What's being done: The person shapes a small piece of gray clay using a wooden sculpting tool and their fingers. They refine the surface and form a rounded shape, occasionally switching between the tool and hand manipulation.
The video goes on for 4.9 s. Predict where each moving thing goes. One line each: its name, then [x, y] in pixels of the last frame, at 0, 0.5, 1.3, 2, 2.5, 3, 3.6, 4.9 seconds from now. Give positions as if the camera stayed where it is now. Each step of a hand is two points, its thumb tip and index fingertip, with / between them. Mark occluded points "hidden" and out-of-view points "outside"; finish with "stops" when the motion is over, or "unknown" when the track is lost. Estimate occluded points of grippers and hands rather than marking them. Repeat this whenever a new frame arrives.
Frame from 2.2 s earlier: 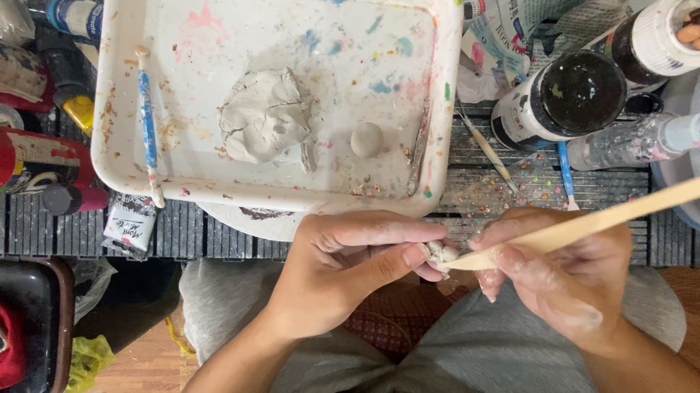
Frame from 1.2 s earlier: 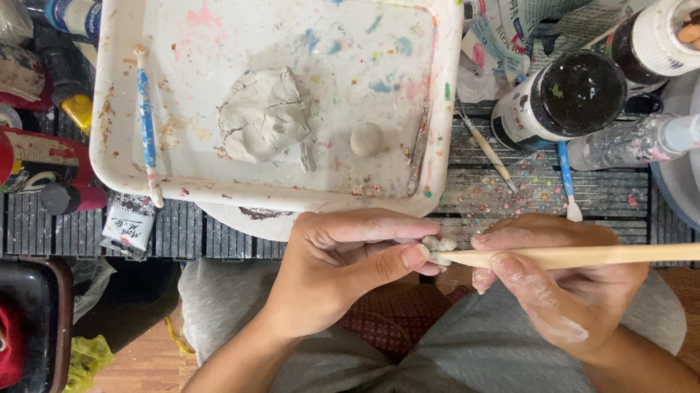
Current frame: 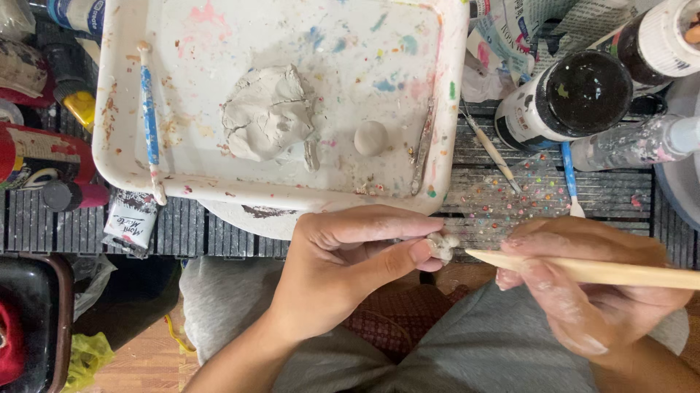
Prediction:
wooden sculpting knife: [591, 272] [585, 272] [580, 284] [585, 262] [577, 253] [578, 260] [588, 265] [582, 291]
small gray clay figure: [442, 246] [442, 244] [442, 246] [440, 250] [442, 258] [444, 269] [446, 253] [447, 267]
left hand: [420, 255]/[435, 224] [419, 250]/[435, 224] [420, 257]/[435, 227] [415, 247]/[439, 227] [421, 275]/[437, 235] [425, 281]/[444, 254] [425, 265]/[439, 232] [434, 284]/[452, 253]
right hand: [530, 254]/[525, 235] [513, 249]/[512, 227] [501, 258]/[504, 237] [522, 255]/[517, 238] [497, 263]/[490, 245] [505, 272]/[494, 253] [524, 265]/[519, 242] [503, 280]/[503, 253]

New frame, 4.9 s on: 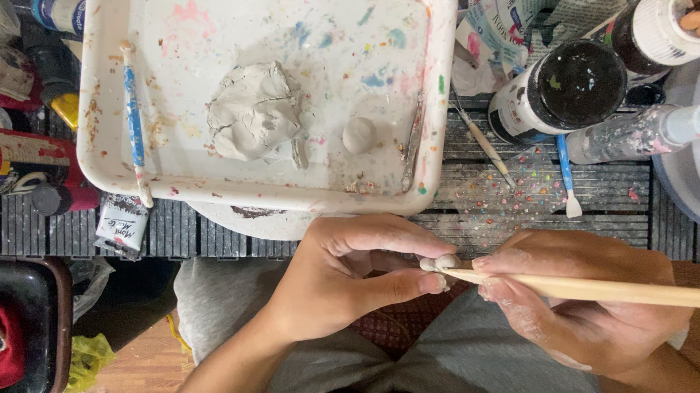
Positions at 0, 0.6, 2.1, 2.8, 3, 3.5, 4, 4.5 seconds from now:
wooden sculpting knife: [577, 288] [585, 255] [580, 271] [581, 288] [572, 292] [569, 306] [574, 287] [579, 253]
small gray clay figure: [441, 265] [442, 267] [442, 253] [434, 247] [435, 249] [435, 246] [435, 262] [442, 266]
left hand: [428, 283]/[446, 251] [427, 282]/[443, 253] [426, 283]/[442, 235] [419, 268]/[431, 229] [419, 269]/[431, 232] [421, 267]/[431, 227] [422, 279]/[440, 248] [420, 271]/[443, 253]
right hand: [497, 278]/[497, 250] [518, 252]/[513, 238] [505, 259]/[504, 235] [512, 269]/[511, 241] [491, 266]/[491, 241] [483, 275]/[489, 242] [487, 274]/[494, 246] [502, 264]/[495, 242]

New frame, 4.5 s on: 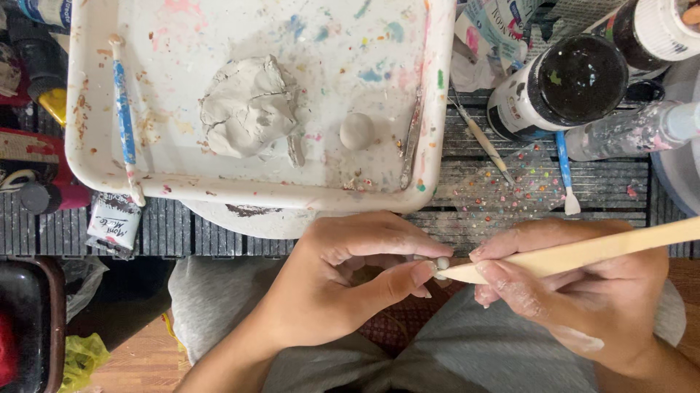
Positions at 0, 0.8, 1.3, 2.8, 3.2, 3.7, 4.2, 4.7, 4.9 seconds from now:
wooden sculpting knife: [574, 255] [572, 286] [582, 278] [572, 322] [583, 301] [587, 290] [562, 296] [550, 290] [546, 306]
small gray clay figure: [441, 267] [443, 270] [442, 271] [449, 272] [436, 261] [439, 256] [451, 280] [447, 256] [443, 260]
left hand: [419, 273]/[441, 255] [426, 283]/[450, 255] [423, 284]/[444, 257] [422, 277]/[442, 253] [411, 259]/[428, 245] [419, 271]/[429, 240] [446, 305]/[447, 302] [453, 279]/[449, 227] [447, 279]/[440, 231]
right hand: [499, 265]/[492, 243] [502, 287]/[503, 260] [513, 274]/[515, 262] [469, 288]/[484, 270] [505, 280]/[508, 269] [526, 276]/[524, 260] [469, 298]/[500, 268] [471, 269]/[501, 258] [470, 281]/[493, 271]

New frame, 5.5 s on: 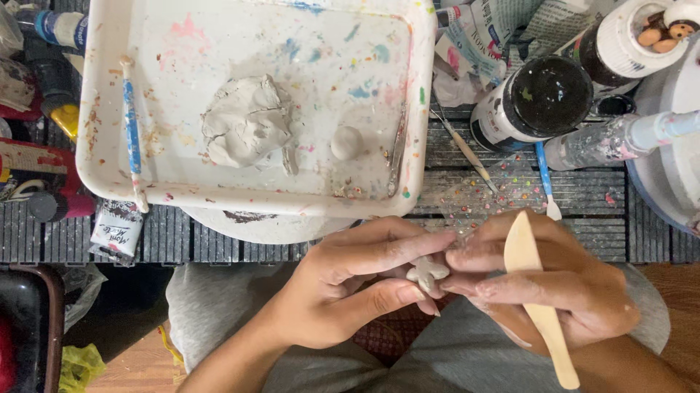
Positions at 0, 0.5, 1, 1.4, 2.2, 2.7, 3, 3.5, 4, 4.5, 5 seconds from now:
wooden sculpting knife: [539, 301] [535, 337] [531, 348] [529, 346] [561, 300] [571, 287] [565, 289] [561, 330] [565, 301] [562, 270] [560, 288]
small gray clay figure: [427, 273] [425, 290] [439, 289] [439, 291] [423, 279] [424, 274] [423, 274] [421, 271] [422, 270] [422, 275] [424, 266]
left hand: [418, 296]/[448, 240] [420, 309]/[449, 262] [425, 310]/[432, 284] [429, 307]/[435, 284] [424, 307]/[422, 278] [421, 301]/[427, 256] [422, 298]/[425, 263] [420, 295]/[422, 264] [423, 294]/[429, 259] [425, 303]/[420, 276] [429, 292]/[424, 262]
right hand: [453, 292]/[482, 273] [462, 324]/[481, 314] [477, 342]/[485, 322] [463, 334]/[480, 315] [497, 297]/[482, 277] [512, 290]/[499, 272] [498, 285]/[488, 268] [475, 300]/[481, 282] [484, 287]/[475, 264] [496, 280]/[482, 265] [488, 285]/[483, 263]

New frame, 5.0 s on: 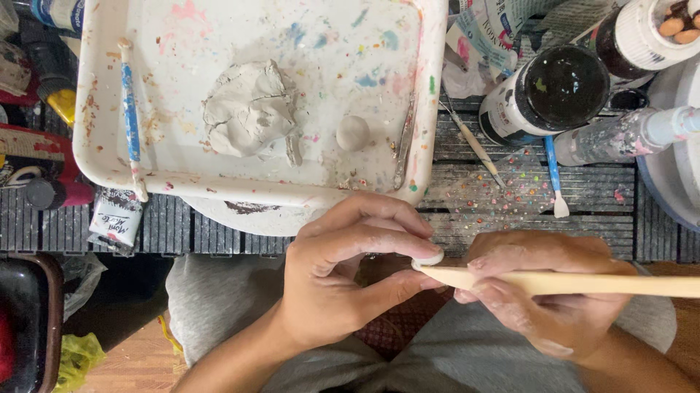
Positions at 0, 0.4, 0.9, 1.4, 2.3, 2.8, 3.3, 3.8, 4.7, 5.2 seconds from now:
wooden sculpting knife: [567, 284] [580, 276] [572, 288] [569, 351] [541, 355] [554, 350] [543, 352] [585, 336] [576, 261] [588, 236]
small gray clay figure: [428, 260] [424, 266] [425, 278] [427, 295] [429, 299] [431, 295] [431, 294] [426, 258] [439, 272] [443, 264]
left hand: [432, 286]/[429, 256] [423, 294]/[428, 251] [418, 306]/[425, 265] [416, 324]/[423, 281] [423, 329]/[427, 292] [423, 327]/[431, 286] [426, 326]/[429, 291] [429, 282]/[429, 246] [434, 271]/[445, 243] [448, 288]/[443, 247]
right hand: [493, 280]/[488, 258] [525, 286]/[514, 262] [503, 309]/[496, 282] [484, 342]/[505, 322] [474, 352]/[496, 330] [486, 353]/[501, 323] [475, 351]/[494, 326] [517, 320]/[523, 306] [526, 259]/[517, 248] [565, 224]/[540, 217]

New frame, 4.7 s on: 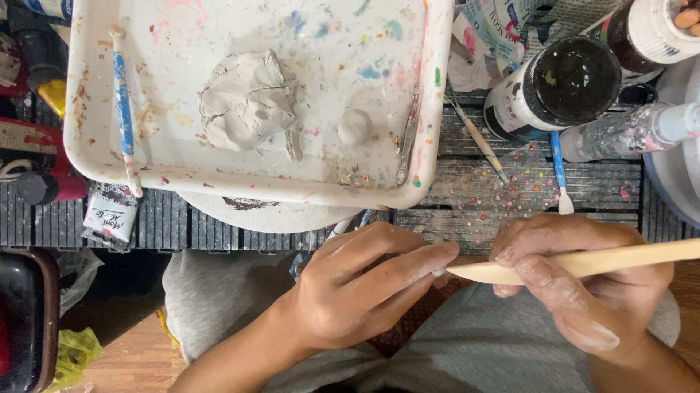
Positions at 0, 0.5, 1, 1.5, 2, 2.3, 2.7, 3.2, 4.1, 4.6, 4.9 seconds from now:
wooden sculpting knife: [580, 263] [593, 238] [470, 150] [398, 91] [400, 100] stops
small gray clay figure: [440, 273] [444, 265] [406, 216] [347, 173] [358, 185] [400, 190] [409, 197] [412, 316] [402, 305] [399, 304] [405, 286]
smooth gray clay ball: [353, 127] [353, 127] [353, 127] [358, 129] [421, 154] [439, 191] [434, 195] [431, 311] [415, 299] [411, 297] [424, 278]
left hand: [434, 271]/[446, 244] [449, 289]/[444, 248] [420, 232]/[409, 210] [359, 187]/[351, 162] [359, 195]/[368, 163] [382, 202]/[386, 173] [397, 217]/[389, 172] [427, 330]/[417, 278] [421, 317]/[405, 270] [406, 324]/[400, 262] [411, 307]/[410, 242]
right hand: [528, 261]/[519, 249] [570, 226]/[544, 218] [422, 129]/[423, 104] [374, 157]/[366, 121] [446, 166]/[444, 114] [448, 222]/[473, 156] [443, 217]/[456, 176] [448, 323]/[444, 287] [425, 305]/[426, 280] [425, 302]/[423, 269] [415, 284]/[431, 245]

